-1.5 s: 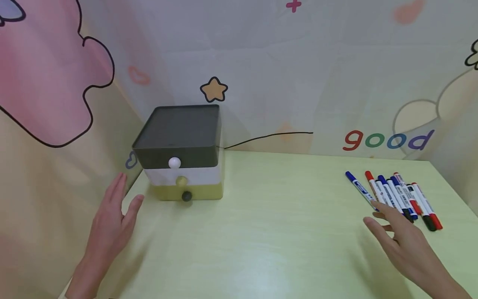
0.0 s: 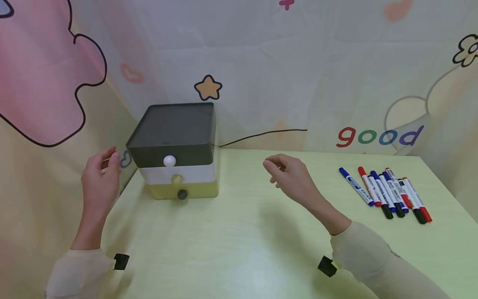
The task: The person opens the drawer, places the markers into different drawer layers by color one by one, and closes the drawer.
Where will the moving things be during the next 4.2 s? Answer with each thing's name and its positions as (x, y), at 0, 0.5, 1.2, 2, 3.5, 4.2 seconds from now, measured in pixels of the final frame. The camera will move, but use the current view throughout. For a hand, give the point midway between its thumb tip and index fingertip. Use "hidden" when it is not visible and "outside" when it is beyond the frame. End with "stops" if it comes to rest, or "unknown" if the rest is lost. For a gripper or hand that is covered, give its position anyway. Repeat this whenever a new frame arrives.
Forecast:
three-tier drawer organizer: (176, 147) (176, 147) (176, 147) (176, 147) (186, 152) (197, 154)
dark green drawer with white knob: (170, 157) (170, 157) (170, 157) (171, 157) (182, 162) (195, 164)
left hand: (126, 150) (129, 141) (139, 136) (141, 135) (151, 140) (163, 142)
right hand: (264, 163) (243, 150) (219, 134) (213, 132) (228, 144) (239, 148)

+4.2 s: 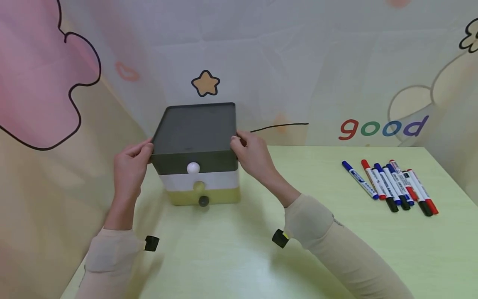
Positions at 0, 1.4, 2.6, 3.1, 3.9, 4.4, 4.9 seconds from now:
three-tier drawer organizer: (196, 153) (221, 155) (241, 156) (252, 155) (264, 153) (272, 152) (277, 151)
dark green drawer with white knob: (194, 163) (219, 166) (240, 166) (251, 166) (264, 164) (271, 163) (278, 162)
left hand: (161, 141) (185, 142) (204, 142) (214, 141) (227, 139) (234, 138) (239, 137)
right hand: (239, 145) (259, 139) (281, 140) (291, 139) (305, 138) (312, 137) (318, 136)

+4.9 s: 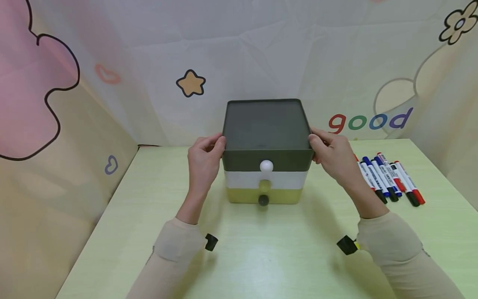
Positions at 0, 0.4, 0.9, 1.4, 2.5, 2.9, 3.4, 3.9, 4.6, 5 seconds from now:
three-tier drawer organizer: (266, 149) (269, 149) (272, 148) stops
right hand: (306, 133) (309, 132) (313, 130) (315, 130) (327, 129) (319, 139) (291, 159) (278, 163) (274, 163) (273, 163)

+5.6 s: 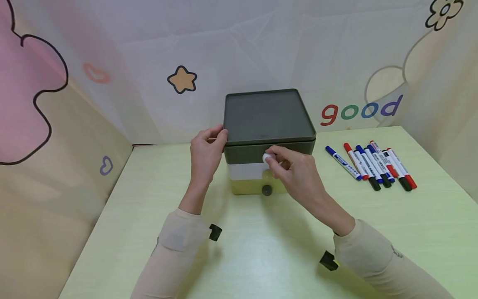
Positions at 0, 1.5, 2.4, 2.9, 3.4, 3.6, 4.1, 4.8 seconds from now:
dark green drawer with white knob: (270, 154) (273, 173) (275, 188) (276, 198) (277, 210) (278, 214) (279, 220) (278, 223)
right hand: (266, 158) (272, 179) (272, 193) (273, 202) (274, 214) (275, 218) (276, 224) (275, 227)

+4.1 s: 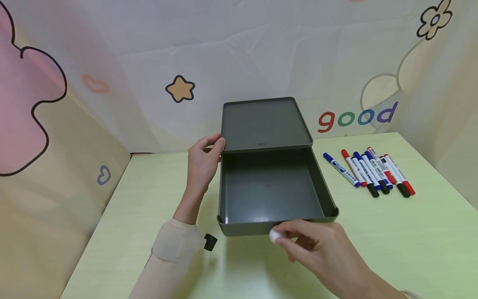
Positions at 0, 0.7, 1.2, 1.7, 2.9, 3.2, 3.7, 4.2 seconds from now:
right hand: (274, 232) (273, 235) (274, 238) (294, 229) (351, 174) (353, 165) (353, 161) (350, 159)

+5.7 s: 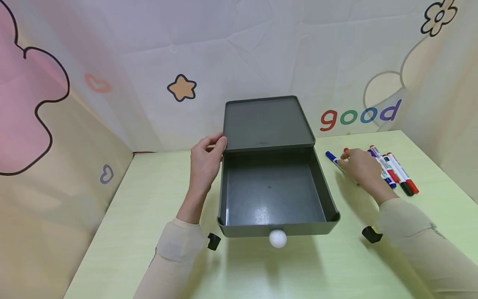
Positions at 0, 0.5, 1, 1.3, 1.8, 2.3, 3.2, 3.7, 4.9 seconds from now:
blue-capped whiteboard marker: (341, 165) (340, 165) (338, 167) (339, 165) (346, 153) (354, 139) (330, 143) (315, 145) (279, 190)
right hand: (336, 161) (335, 162) (333, 166) (333, 165) (339, 155) (346, 142) (322, 144) (307, 147) (278, 189)

